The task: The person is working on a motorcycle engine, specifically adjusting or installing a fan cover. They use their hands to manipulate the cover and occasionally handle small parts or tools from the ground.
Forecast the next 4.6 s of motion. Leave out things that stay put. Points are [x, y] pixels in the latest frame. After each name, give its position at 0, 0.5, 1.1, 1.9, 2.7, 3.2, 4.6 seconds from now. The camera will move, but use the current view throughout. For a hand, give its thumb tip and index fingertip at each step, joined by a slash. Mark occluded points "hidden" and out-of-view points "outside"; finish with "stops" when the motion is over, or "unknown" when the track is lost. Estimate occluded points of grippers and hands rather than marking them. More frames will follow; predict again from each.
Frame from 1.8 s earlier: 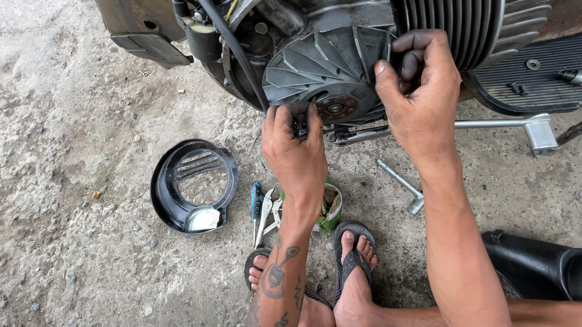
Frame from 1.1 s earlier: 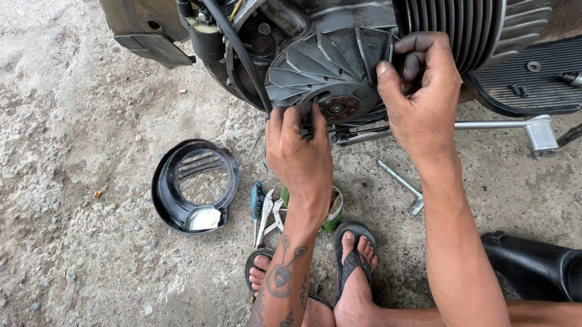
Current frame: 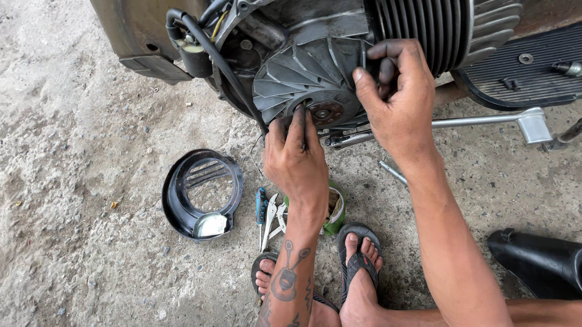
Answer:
gray finned flywheel fan: [321, 85] [320, 90] [303, 93] [314, 85] [310, 85] stops
small dark metal tool: [304, 141] [293, 165] [266, 161] [292, 142] [285, 136] [283, 136] [294, 141]
left hand: [307, 114]/[300, 106] [305, 164]/[307, 166] [278, 141]/[280, 145] [296, 117]/[295, 112] [289, 112]/[291, 125] [286, 114]/[289, 121] [296, 110]/[293, 104]
right hand: [361, 70]/[372, 57] [330, 159]/[326, 153] [342, 85]/[347, 88] [345, 83]/[352, 87] [343, 84]/[348, 89] [342, 84]/[347, 90] [338, 85]/[343, 92]

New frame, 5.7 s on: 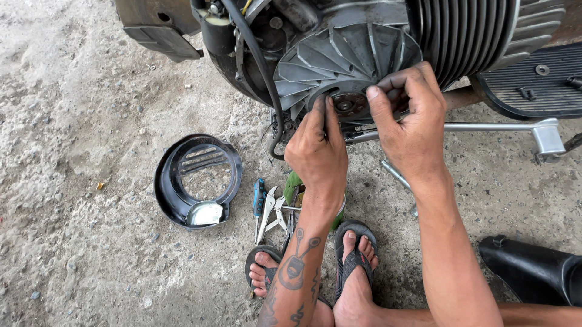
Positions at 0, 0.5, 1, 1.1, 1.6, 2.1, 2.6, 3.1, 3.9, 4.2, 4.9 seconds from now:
left hand: [326, 101]/[325, 98] [327, 103]/[326, 97] [326, 107]/[321, 102] [325, 105]/[323, 102] [323, 106]/[320, 102] [328, 106]/[323, 99] [327, 108]/[326, 96] [329, 107]/[326, 94] [325, 110]/[322, 105] stops
right hand: [376, 85]/[381, 90] [375, 84]/[380, 90] [374, 88]/[381, 92] [374, 86]/[379, 91] [373, 86]/[379, 91] [375, 86]/[380, 91] [373, 90]/[379, 94] [374, 90]/[379, 95] [401, 74]/[400, 82] [407, 68]/[412, 75] [410, 75]/[426, 60]

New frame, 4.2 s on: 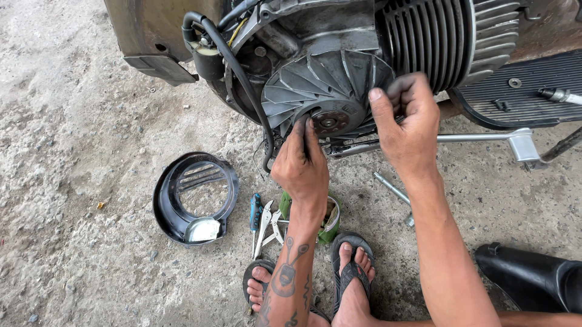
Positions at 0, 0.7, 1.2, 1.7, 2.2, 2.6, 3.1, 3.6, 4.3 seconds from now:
right hand: [380, 85]/[386, 92] [386, 91]/[399, 78] [383, 91]/[397, 81] stops

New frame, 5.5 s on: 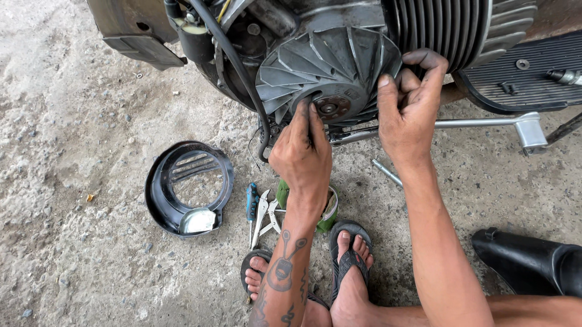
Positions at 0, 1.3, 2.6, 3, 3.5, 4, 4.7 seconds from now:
small dark metal tool: [310, 139] [310, 137] [308, 138] [302, 143] [298, 133] stops
left hand: [313, 111]/[305, 102] [310, 109]/[303, 100] [315, 112]/[304, 98] [312, 119]/[301, 106] [304, 106]/[297, 113] [302, 106]/[297, 114] [301, 105]/[300, 122]

